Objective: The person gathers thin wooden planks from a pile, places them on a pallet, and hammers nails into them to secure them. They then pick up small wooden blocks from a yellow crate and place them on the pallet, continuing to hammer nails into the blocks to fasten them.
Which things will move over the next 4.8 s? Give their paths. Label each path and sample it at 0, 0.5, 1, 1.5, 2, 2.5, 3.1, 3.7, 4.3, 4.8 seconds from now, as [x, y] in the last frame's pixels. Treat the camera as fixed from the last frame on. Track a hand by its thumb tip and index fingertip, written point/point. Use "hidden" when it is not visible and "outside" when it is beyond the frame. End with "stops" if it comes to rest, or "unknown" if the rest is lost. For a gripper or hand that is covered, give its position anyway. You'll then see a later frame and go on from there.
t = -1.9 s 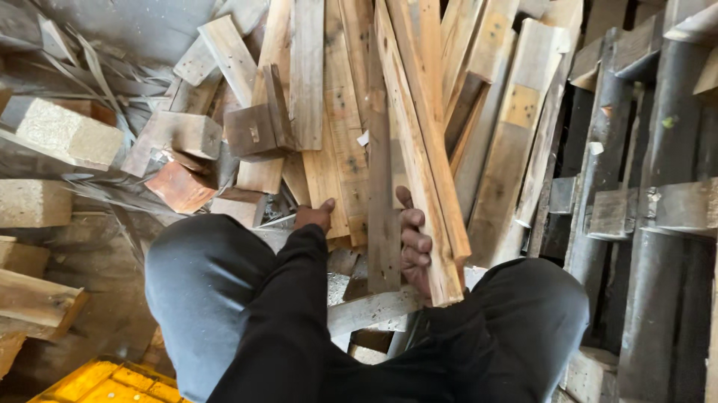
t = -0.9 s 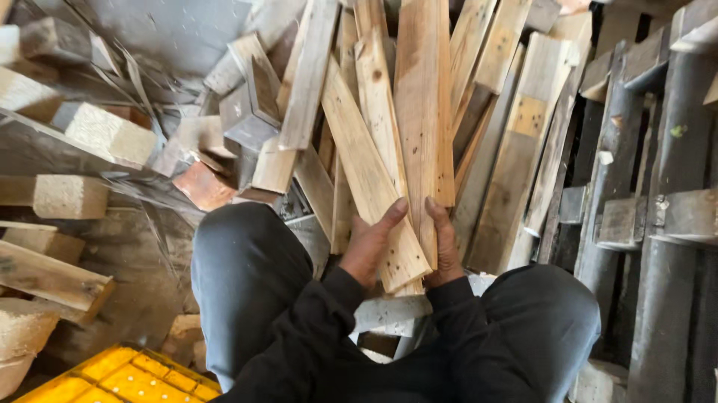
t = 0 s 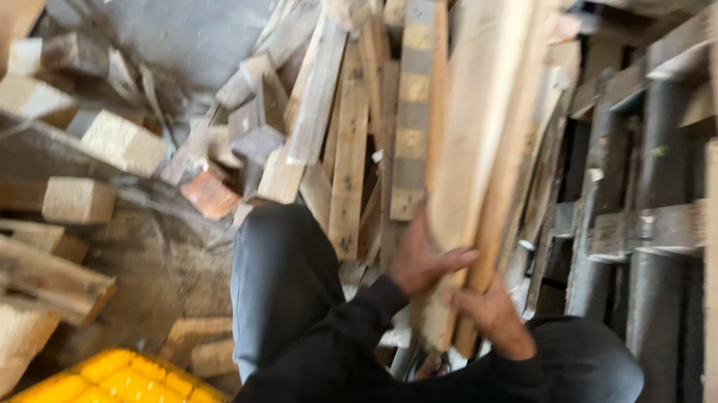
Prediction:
bundle of tan wooden planks: [485, 146] [458, 149] [459, 120] [489, 128] [506, 116] [493, 148] [494, 149] [495, 149] [495, 146] [488, 160]
grey and yellow striped plank: [414, 101] [395, 82] [410, 73] [467, 88] [444, 117] stops
weathered grey-faced plank: [317, 84] [317, 84] [317, 84] [317, 84] [317, 84] [328, 86] [359, 113] [394, 75] [362, 113] [346, 122]
bundle of thin pale planks: [351, 146] [351, 146] [351, 146] [351, 146] [351, 146] [351, 146] [383, 96] [429, 24] [379, 89] [367, 109]
left hand: [471, 249]/[443, 192] [348, 138]/[345, 150] [375, 121]/[350, 107] [445, 163]/[431, 162] [340, 121]/[309, 89] [339, 133]/[298, 106] [364, 194]/[329, 189] [395, 146]/[397, 150] [377, 177]/[342, 170] [341, 154]/[312, 171]
right hand: [444, 287]/[450, 253] [444, 200]/[450, 190] [437, 180]/[464, 173] [462, 185]/[475, 188] [473, 180]/[511, 176] [475, 188]/[514, 179] [472, 184]/[512, 179] [475, 184]/[507, 182] [472, 178]/[518, 163] [473, 181]/[520, 170]

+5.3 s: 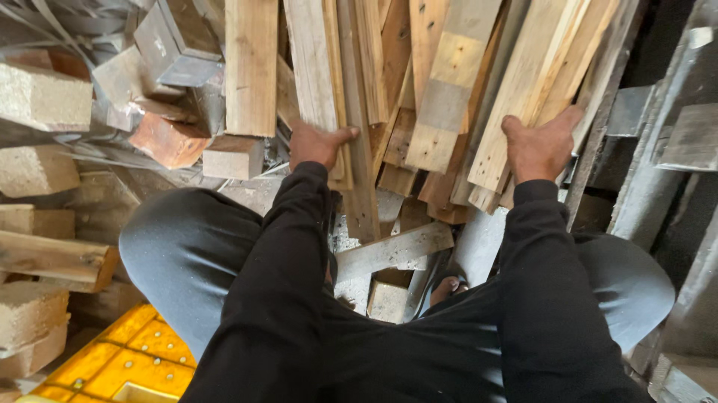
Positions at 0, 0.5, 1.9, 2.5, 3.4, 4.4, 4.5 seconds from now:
bundle of tan wooden planks: [544, 73] [559, 38] [566, 27] [560, 42] [555, 51] outside outside
weathered grey-faced plank: [312, 62] [329, 30] outside [385, 30] [392, 36] outside outside
bundle of thin pale planks: [339, 78] [361, 61] outside [414, 43] [418, 50] [390, 48] [402, 48]
dull brown plank: [357, 123] [359, 99] [328, 61] stops
left hand: [356, 129]/[300, 121] [388, 135]/[375, 146] [409, 39]/[411, 44] [432, 91]/[432, 97] [439, 111]/[440, 114] [465, 118]/[406, 114] [475, 111]/[417, 123]
right hand: [510, 122]/[573, 108] [508, 119]/[560, 115] [506, 120]/[554, 116] [501, 117]/[555, 107] [495, 133]/[544, 112] [483, 117]/[536, 101] [500, 103]/[580, 74]

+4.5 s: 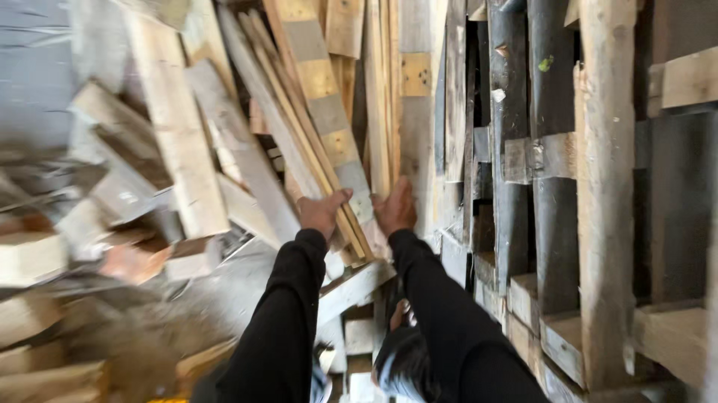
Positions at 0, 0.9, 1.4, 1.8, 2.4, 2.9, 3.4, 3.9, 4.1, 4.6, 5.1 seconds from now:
bundle of tan wooden planks: [384, 95] outside hidden outside outside outside hidden hidden hidden hidden hidden
weathered grey-faced plank: [271, 118] outside hidden outside outside outside outside outside outside outside outside
bundle of thin pale planks: [303, 134] [647, 340] outside outside outside outside stops
right hand: [366, 175]/[409, 146] outside unknown

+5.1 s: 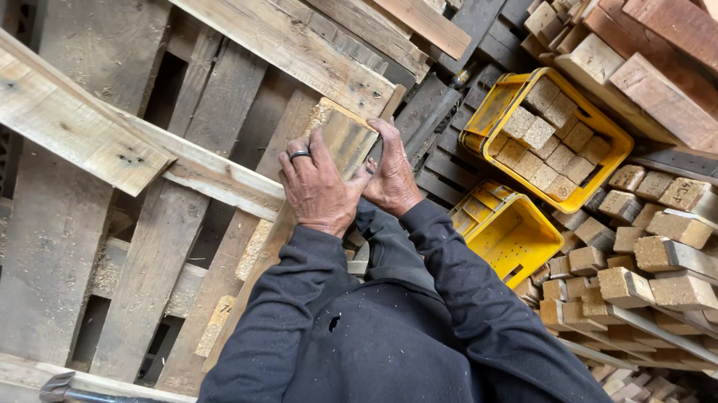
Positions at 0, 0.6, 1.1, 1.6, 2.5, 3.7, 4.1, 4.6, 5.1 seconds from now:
weathered grey-faced plank: [289, 224] [287, 232] [282, 236] [272, 253] [190, 333] stops
left hand: [364, 169]/[313, 128] [362, 167]/[315, 127] [369, 164]/[319, 123] [376, 144]/[308, 90] outside outside outside outside outside
right hand: [342, 175]/[372, 118] [342, 174]/[370, 119] [351, 162]/[371, 112] [330, 149]/[348, 84] [161, 358]/[161, 351] outside outside outside outside

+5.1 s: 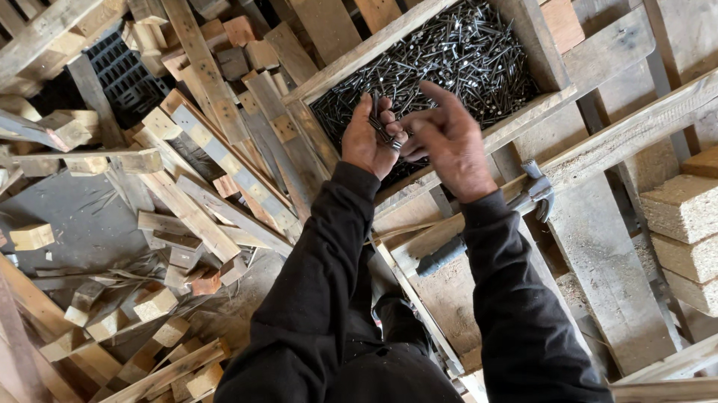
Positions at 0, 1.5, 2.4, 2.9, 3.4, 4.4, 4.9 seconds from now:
claw hammer: [494, 221] [494, 221] [494, 221] [494, 221] [494, 221] [492, 229] [515, 266]
handful of steel nails: [384, 125] [379, 123] [370, 140] [390, 132] [423, 149] [429, 302] [500, 327]
left hand: [363, 77]/[391, 88] [359, 86]/[381, 82] [358, 95]/[373, 114] [385, 85]/[399, 107] [412, 117]/[422, 130] [436, 281]/[439, 283] [512, 310]/[517, 318]
right hand: [420, 128]/[425, 89] [397, 130]/[400, 125] [397, 145]/[406, 140] [407, 133]/[410, 134] [437, 162]/[438, 142] [460, 247]/[471, 251] [494, 291]/[484, 288]

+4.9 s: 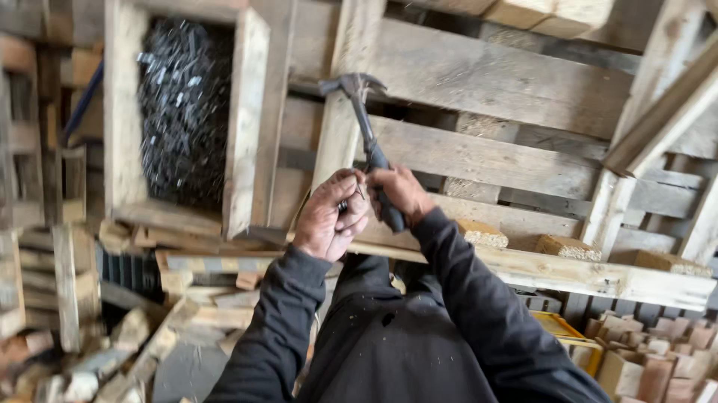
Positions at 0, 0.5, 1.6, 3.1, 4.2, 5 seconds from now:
claw hammer: [368, 140] [573, 289] [623, 365] outside [618, 359] outside
handful of steel nails: [350, 201] [486, 253] [642, 298] [652, 279] [657, 279] [637, 287]
left hand: [346, 181]/[358, 182] [509, 236]/[510, 237] [647, 310]/[658, 307] [666, 280]/[667, 267] [672, 293]/[665, 289] [653, 300]/[647, 291]
right hand: [366, 174]/[365, 179] [529, 335]/[541, 323] [594, 383]/[590, 381] outside [592, 375]/[583, 376] outside

